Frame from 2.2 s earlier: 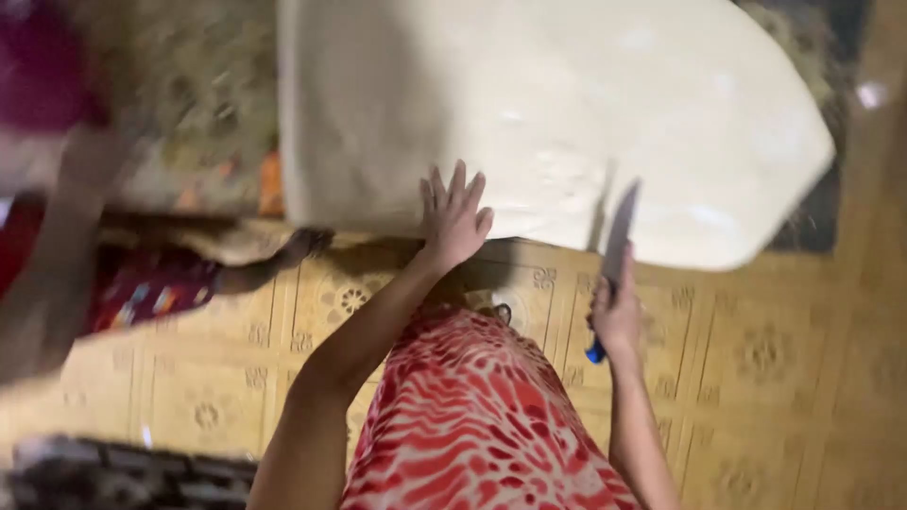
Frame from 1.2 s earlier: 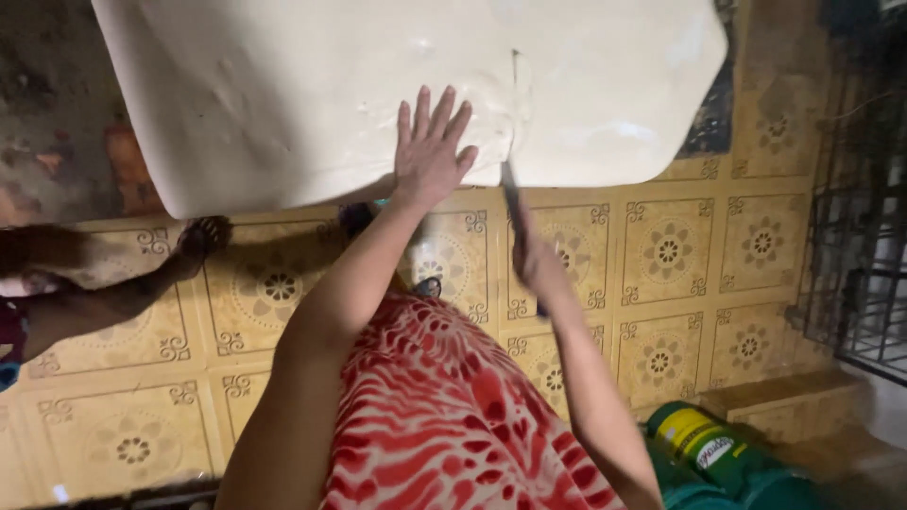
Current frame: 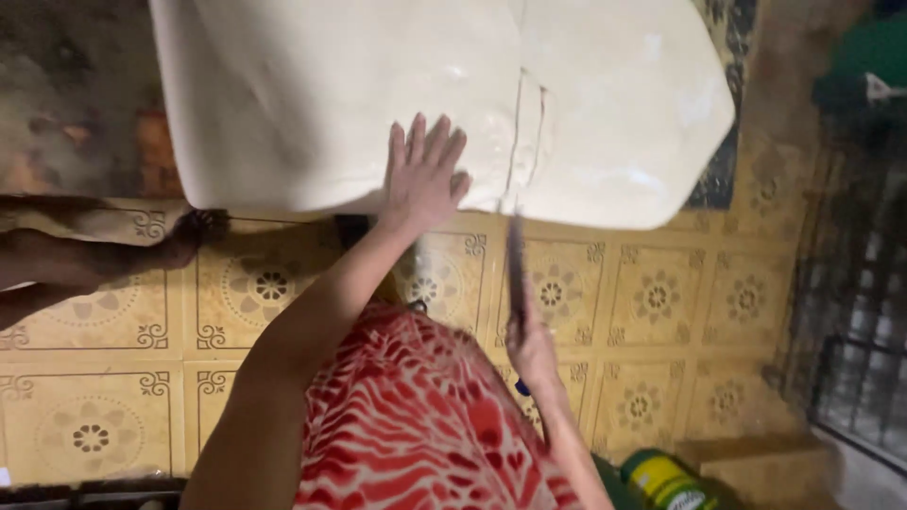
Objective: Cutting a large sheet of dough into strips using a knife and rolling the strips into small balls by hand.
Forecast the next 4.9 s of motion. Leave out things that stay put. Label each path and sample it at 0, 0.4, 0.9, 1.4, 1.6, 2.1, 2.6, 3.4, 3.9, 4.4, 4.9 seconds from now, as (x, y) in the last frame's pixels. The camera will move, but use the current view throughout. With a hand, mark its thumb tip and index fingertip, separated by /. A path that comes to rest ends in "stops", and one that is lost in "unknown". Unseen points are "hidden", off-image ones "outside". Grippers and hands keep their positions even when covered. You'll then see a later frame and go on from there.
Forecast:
knife with blue handle: (517, 297) (517, 29) (490, 206) (485, 135) outside (454, 254) (451, 63) (440, 247) (437, 116) outside (402, 263)
left hand: (472, 177)/(463, 135) (462, 160)/(457, 112) (455, 165)/(452, 125) (430, 144)/(419, 98) (429, 143)/(419, 97) (431, 154)/(417, 106) (411, 182)/(407, 121) (414, 206)/(413, 142) (378, 188)/(392, 143) (366, 161)/(382, 125) (382, 188)/(379, 153)
right hand: (504, 323)/(519, 274) (508, 57)/outside (485, 218)/(491, 167) (474, 166)/(502, 113) (470, 1)/outside (460, 254)/(453, 195) (434, 91)/(450, 36) (441, 250)/(437, 216) (417, 148)/(435, 95) outside (391, 287)/(397, 238)

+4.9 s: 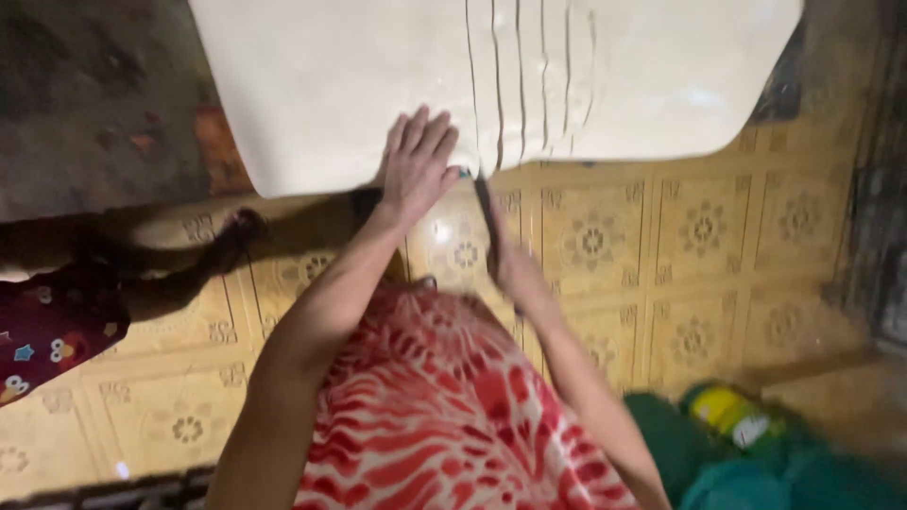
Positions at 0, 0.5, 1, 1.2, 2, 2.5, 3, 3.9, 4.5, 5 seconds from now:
knife with blue handle: (495, 238) (468, 25) outside outside (445, 75) outside (426, 76) outside outside (396, 268)
left hand: (459, 164)/(455, 128) (407, 144)/(419, 100) (407, 152)/(412, 98) (385, 118)/(404, 87) (389, 162)/(393, 104) (360, 142)/(377, 95) (391, 151)/(388, 108) (326, 127)/(348, 91) (328, 139)/(346, 97) (374, 168)/(361, 127)
right hand: (487, 264)/(485, 213) (452, 66)/outside outside outside (434, 118)/(442, 52) outside (399, 77)/(417, 31) outside outside (399, 285)/(392, 230)

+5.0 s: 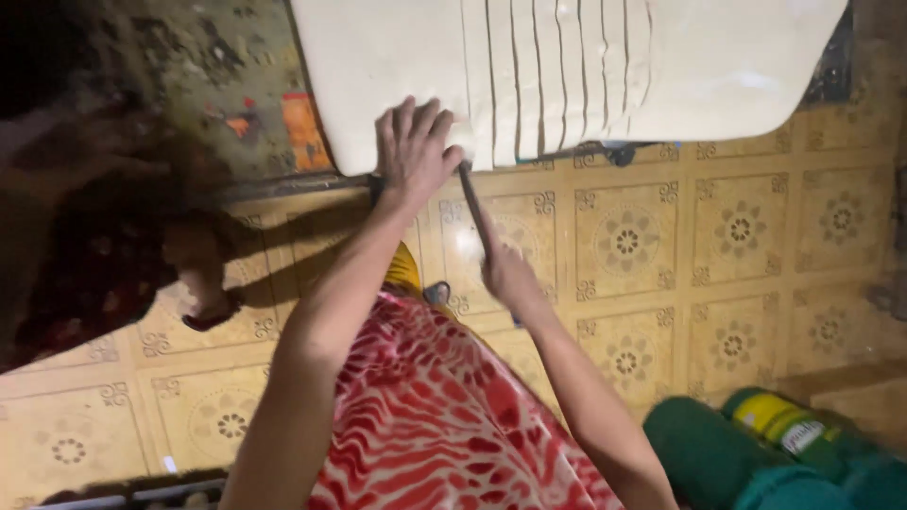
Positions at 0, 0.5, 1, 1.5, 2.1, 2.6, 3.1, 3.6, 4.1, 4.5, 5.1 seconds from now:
knife with blue handle: (488, 241) outside outside (458, 149) (448, 78) outside (425, 44) (451, 270) outside outside (409, 208)
left hand: (461, 151)/(452, 113) (420, 139)/(426, 90) (416, 131)/(419, 80) (434, 156)/(430, 113) (408, 158)/(412, 102) (401, 146)/(394, 83) (410, 141)/(397, 104) (403, 163)/(402, 115) (377, 130)/(361, 75) (377, 136)/(363, 77) (389, 150)/(369, 95)
right hand: (490, 257)/(484, 204) (448, 11)/outside outside (453, 149)/(461, 92) (440, 115)/(448, 53) outside (416, 63)/(410, 17) (440, 288)/(444, 242) outside outside (412, 193)/(400, 149)

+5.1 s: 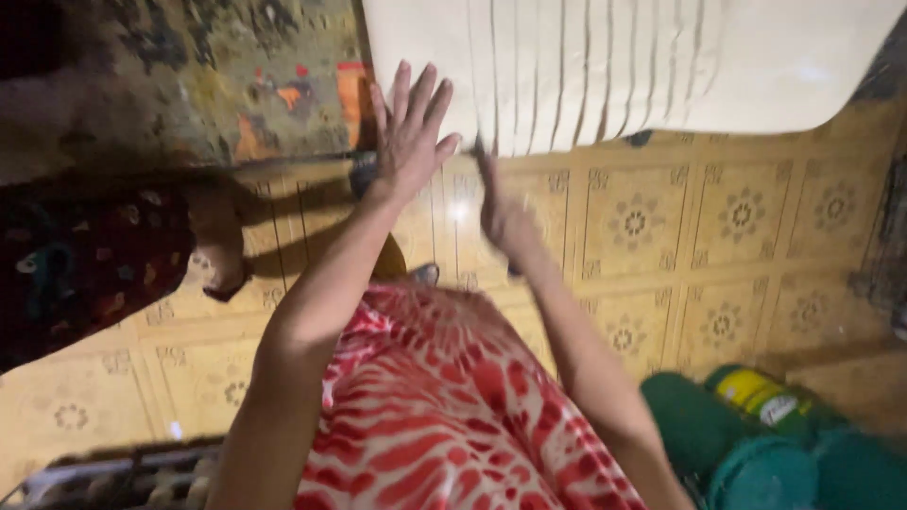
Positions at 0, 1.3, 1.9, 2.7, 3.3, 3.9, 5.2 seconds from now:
knife with blue handle: (492, 201) outside (472, 270) outside (432, 78) (481, 234) (535, 80)
left hand: (461, 135)/(449, 76) (428, 107)/(405, 43) (429, 111)/(406, 59) (385, 55)/(363, 7) (417, 96)/(376, 44) (394, 39)/outside (365, 1)/outside
right hand: (493, 185)/(489, 139) outside (473, 288)/(469, 239) outside (438, 83)/(415, 33) (470, 256)/(489, 216) (524, 110)/(557, 59)

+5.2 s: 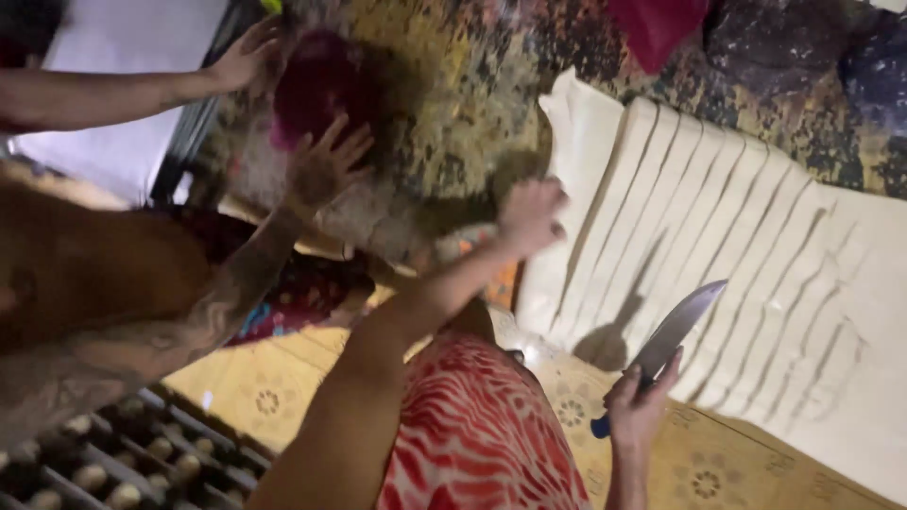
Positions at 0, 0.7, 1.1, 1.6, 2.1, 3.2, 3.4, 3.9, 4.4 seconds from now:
knife with blue handle: (656, 354) (677, 387) (624, 339) (567, 167) (557, 120) (498, 301) (478, 379) (547, 210) (565, 176)
left hand: (557, 230)/(561, 201) (500, 307)/(500, 305) (505, 320)/(505, 311) (495, 277)/(498, 242) (496, 256)/(498, 231) (481, 309)/(485, 289) (479, 307)/(482, 298) (489, 308)/(499, 291) (491, 305)/(503, 285)
right hand: (636, 371)/(681, 350) (655, 407)/(699, 380) (596, 362)/(639, 325) (549, 194)/(571, 150) (546, 140)/(567, 99) (483, 303)/(514, 268) (472, 390)/(485, 341) (531, 232)/(556, 194) (560, 188)/(572, 159)

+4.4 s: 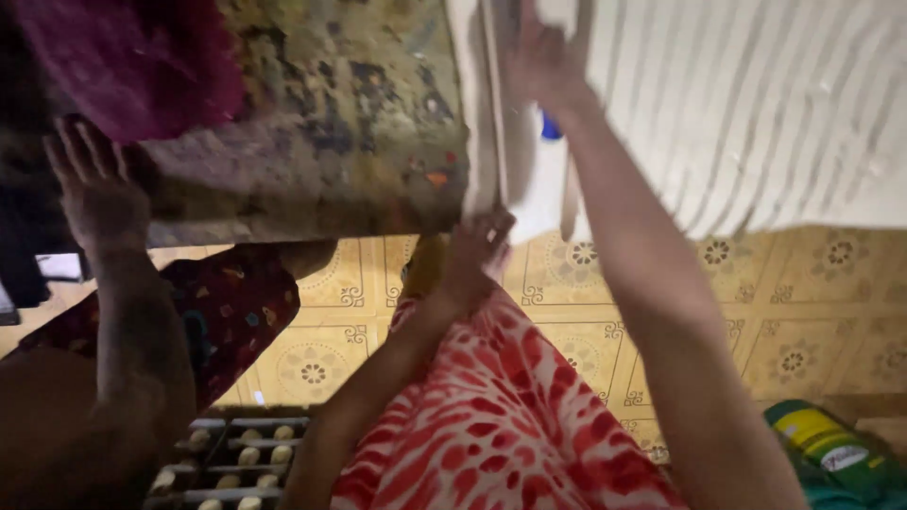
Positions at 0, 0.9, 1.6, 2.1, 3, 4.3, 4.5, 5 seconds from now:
knife with blue handle: (533, 40) (567, 119) (553, 183) (595, 273) (572, 166) (742, 107) stops
long white dough strip: (473, 78) (473, 78) (473, 78) (473, 78) (473, 78) (460, 47) (435, 120) (493, 127)
left hand: (509, 246)/(512, 218) (526, 250)/(535, 234) (526, 246)/(524, 226) (536, 262)/(544, 240) (541, 238)/(537, 215) outside (330, 191)/(301, 164) (391, 208)/(354, 187)
right hand: (531, 59)/(534, 9) (543, 182)/(576, 97) (522, 215)/(535, 163) (583, 312)/(601, 259) (556, 178)/(573, 118) (471, 148)/(478, 92) (447, 158)/(472, 100) (546, 155)/(523, 117)

